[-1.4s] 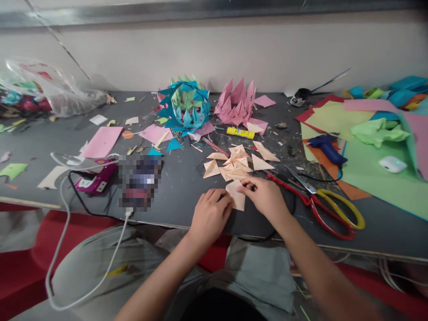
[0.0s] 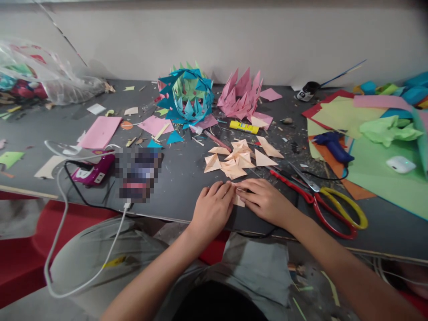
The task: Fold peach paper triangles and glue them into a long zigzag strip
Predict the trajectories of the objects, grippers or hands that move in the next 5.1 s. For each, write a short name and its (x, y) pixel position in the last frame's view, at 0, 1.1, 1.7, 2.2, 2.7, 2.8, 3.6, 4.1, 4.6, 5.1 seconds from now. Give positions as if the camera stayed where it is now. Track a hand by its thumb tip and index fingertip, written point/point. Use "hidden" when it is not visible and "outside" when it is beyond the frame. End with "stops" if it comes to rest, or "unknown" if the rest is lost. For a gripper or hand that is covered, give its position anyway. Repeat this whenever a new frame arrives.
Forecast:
left hand: (232, 198)/(235, 186) (232, 200)/(237, 188) (231, 202)/(234, 190) (236, 203)/(237, 204) (243, 205)/(244, 207) (243, 205)/(244, 207) (241, 220)/(244, 206) (236, 215)/(239, 211) (233, 200)/(241, 196) (240, 204)/(241, 208)
right hand: (242, 197)/(234, 194) (252, 193)/(246, 187) (240, 204)/(232, 192) (252, 197)/(247, 205) (249, 197)/(250, 202) (248, 197)/(250, 201) (247, 199)/(251, 200) (250, 196)/(249, 199) (252, 198)/(242, 203) (242, 210)/(237, 200)

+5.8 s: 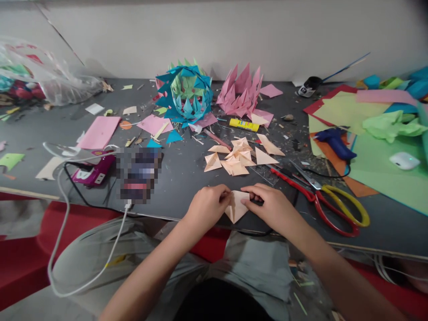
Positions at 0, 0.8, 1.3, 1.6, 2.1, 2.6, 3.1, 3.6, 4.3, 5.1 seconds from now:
peach folding paper: (236, 205) (239, 207) (240, 209) (240, 209) (240, 208) (241, 206) (242, 196) (246, 197) stops
left hand: (228, 197)/(231, 198) (228, 197)/(233, 197) (229, 198)/(232, 197) (228, 199)/(232, 196) (227, 200)/(229, 198) (222, 205)/(232, 195) (238, 203)/(237, 203) (247, 215)/(244, 215) (250, 212)/(251, 213) (249, 226)/(253, 212)
right hand: (245, 197)/(240, 192) (246, 195)/(239, 197) (248, 196)/(239, 198) (248, 197)/(240, 198) (248, 197)/(237, 197) (258, 197)/(247, 196) (250, 204)/(247, 208) (266, 211)/(254, 215) (260, 205)/(261, 210) (256, 207)/(260, 209)

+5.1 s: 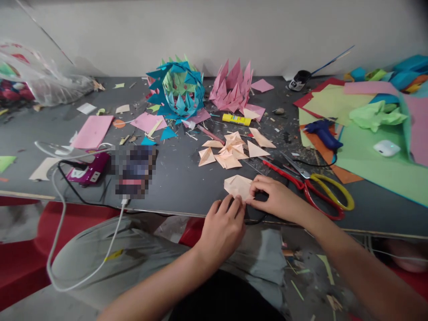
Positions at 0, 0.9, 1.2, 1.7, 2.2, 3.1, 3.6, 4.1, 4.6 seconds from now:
peach folding paper: (239, 187) (233, 184) (230, 192) (242, 200) (242, 200) (242, 202) (243, 199) (241, 201) (239, 203)
left hand: (242, 216)/(246, 203) (232, 201)/(235, 202) (240, 201)/(242, 197) (226, 191)/(232, 192) (230, 194)/(230, 197) (231, 192)/(231, 190) (232, 194)/(234, 186) (231, 193)/(231, 190) (231, 195)/(229, 193)
right hand: (249, 198)/(253, 200) (250, 201)/(244, 203) (243, 202)/(240, 197) (240, 186)/(238, 187) (243, 185)/(238, 189) (246, 189)/(236, 189) (247, 186)/(251, 190) (244, 186)/(243, 190) (242, 191)/(239, 194)

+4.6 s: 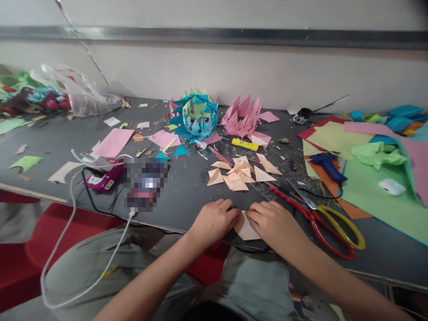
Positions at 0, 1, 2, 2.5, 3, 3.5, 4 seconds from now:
peach folding paper: (246, 226) (246, 227) (248, 229) (246, 227) (246, 219) (245, 218) (246, 215)
left hand: (238, 217)/(236, 215) (232, 216)/(231, 222) (239, 235)/(239, 221) (234, 236)/(235, 232) (246, 236)/(247, 237) (249, 228)/(246, 227) (249, 229)/(247, 227)
right hand: (250, 214)/(246, 216) (249, 216)/(239, 212) (249, 216)/(236, 213) (245, 210)/(234, 210) (257, 225)/(246, 217) (256, 222)/(250, 225) (252, 219)/(250, 218)

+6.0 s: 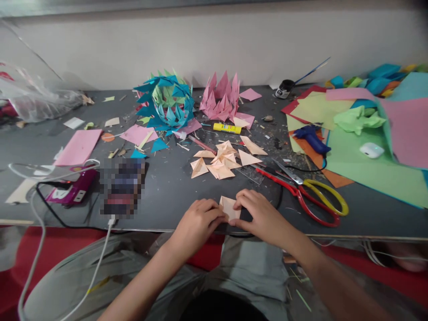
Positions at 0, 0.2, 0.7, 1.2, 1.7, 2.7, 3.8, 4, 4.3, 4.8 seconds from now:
left hand: (222, 219)/(224, 220) (224, 233)/(226, 221) (228, 234)/(231, 223) (217, 214)/(219, 218) (214, 203)/(222, 201) (227, 230)/(226, 206) (220, 209)/(225, 205) (218, 206)/(221, 207) (219, 203)/(220, 206) (218, 203)/(218, 202)
right hand: (230, 221)/(236, 212) (230, 222)/(236, 212) (241, 206)/(238, 210) (235, 208)/(232, 203) (240, 200)/(231, 203) (242, 209)/(230, 206) (234, 205)/(230, 208) (232, 204)/(230, 206) (230, 202)/(233, 205) (229, 202)/(235, 202)

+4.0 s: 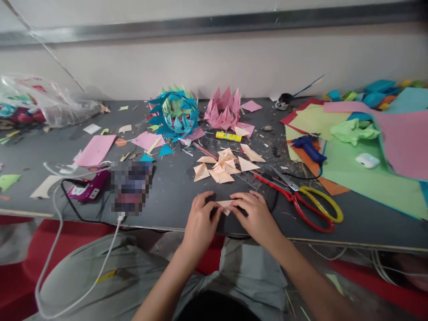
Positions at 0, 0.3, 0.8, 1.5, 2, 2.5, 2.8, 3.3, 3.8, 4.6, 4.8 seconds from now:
peach folding paper: (226, 206) (226, 207) (228, 207) (227, 205) (225, 191) (224, 172) hidden hidden hidden hidden hidden
pile of peach paper triangles: (220, 166) (220, 166) (220, 166) (220, 166) (220, 166) (215, 159) (209, 158) (207, 160) (204, 161) (207, 163) (208, 163)
narrow peach paper triangle: (251, 154) (251, 154) (251, 154) (251, 154) (251, 154) (251, 154) (248, 146) (243, 135) hidden hidden hidden
left hand: (218, 207)/(220, 208) (219, 205)/(220, 208) (219, 205)/(218, 204) (233, 230)/(224, 206) (225, 207)/(224, 194) (229, 176)/(226, 159) (214, 168)/(218, 157) (208, 171)/(193, 152) (208, 173)/(193, 150) (210, 174)/(199, 154) (207, 171)/(202, 158)

